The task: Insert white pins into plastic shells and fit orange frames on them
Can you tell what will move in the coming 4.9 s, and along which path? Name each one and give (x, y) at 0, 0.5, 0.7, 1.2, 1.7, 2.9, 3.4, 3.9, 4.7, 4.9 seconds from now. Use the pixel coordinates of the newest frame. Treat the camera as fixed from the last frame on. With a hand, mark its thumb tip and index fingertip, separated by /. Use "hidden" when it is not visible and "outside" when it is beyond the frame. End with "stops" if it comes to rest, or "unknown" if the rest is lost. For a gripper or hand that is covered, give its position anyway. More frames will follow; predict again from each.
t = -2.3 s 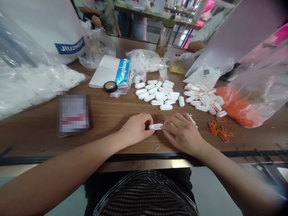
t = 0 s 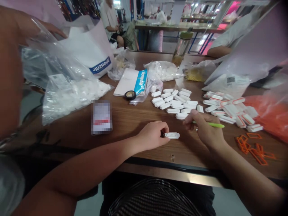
green-handled pick tool: (212, 124) (201, 124) (200, 123) outside (260, 117) (195, 130) (199, 125) (200, 131) stops
right hand: (190, 111)/(185, 122) (182, 117)/(180, 124) (182, 117)/(181, 123) (281, 95)/(286, 90) (244, 99)/(223, 109) (192, 117)/(187, 134) (202, 114)/(191, 126) (185, 120)/(185, 137) stops

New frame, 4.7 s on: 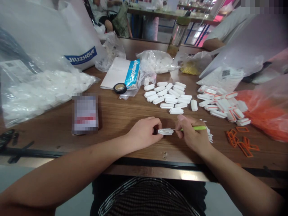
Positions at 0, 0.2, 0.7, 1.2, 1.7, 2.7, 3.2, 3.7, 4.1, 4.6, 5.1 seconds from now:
green-handled pick tool: (195, 128) (194, 128) (193, 130) (191, 131) (190, 131) (195, 130) (193, 131) (194, 131) (194, 131) (196, 130) (190, 133)
right hand: (179, 116)/(180, 133) (177, 116)/(179, 134) (177, 118)/(177, 134) (175, 119)/(177, 135) (175, 119)/(177, 136) (178, 118)/(177, 134) (177, 119)/(177, 136) (179, 119)/(178, 136) (177, 119)/(177, 136) (180, 117)/(180, 135) (175, 121)/(178, 137)

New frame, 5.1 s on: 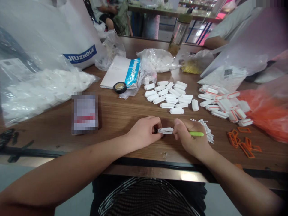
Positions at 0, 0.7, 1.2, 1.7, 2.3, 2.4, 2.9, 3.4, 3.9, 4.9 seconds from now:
green-handled pick tool: (191, 133) (194, 132) (195, 132) (193, 130) (198, 129) (197, 129) (193, 131) (193, 131) (196, 131) (194, 129)
right hand: (175, 121)/(178, 137) (177, 120)/(179, 137) (179, 119)/(179, 136) (178, 119)/(178, 136) (182, 116)/(181, 134) (181, 116)/(180, 134) (178, 118)/(179, 135) (179, 118)/(178, 135) (181, 118)/(180, 136) (178, 117)/(178, 134)

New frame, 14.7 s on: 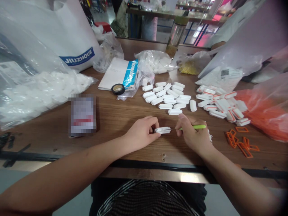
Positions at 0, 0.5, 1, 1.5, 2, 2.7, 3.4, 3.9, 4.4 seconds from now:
green-handled pick tool: (195, 127) (196, 128) (197, 128) (198, 128) (193, 130) (197, 128) (198, 129) (196, 126) (201, 125)

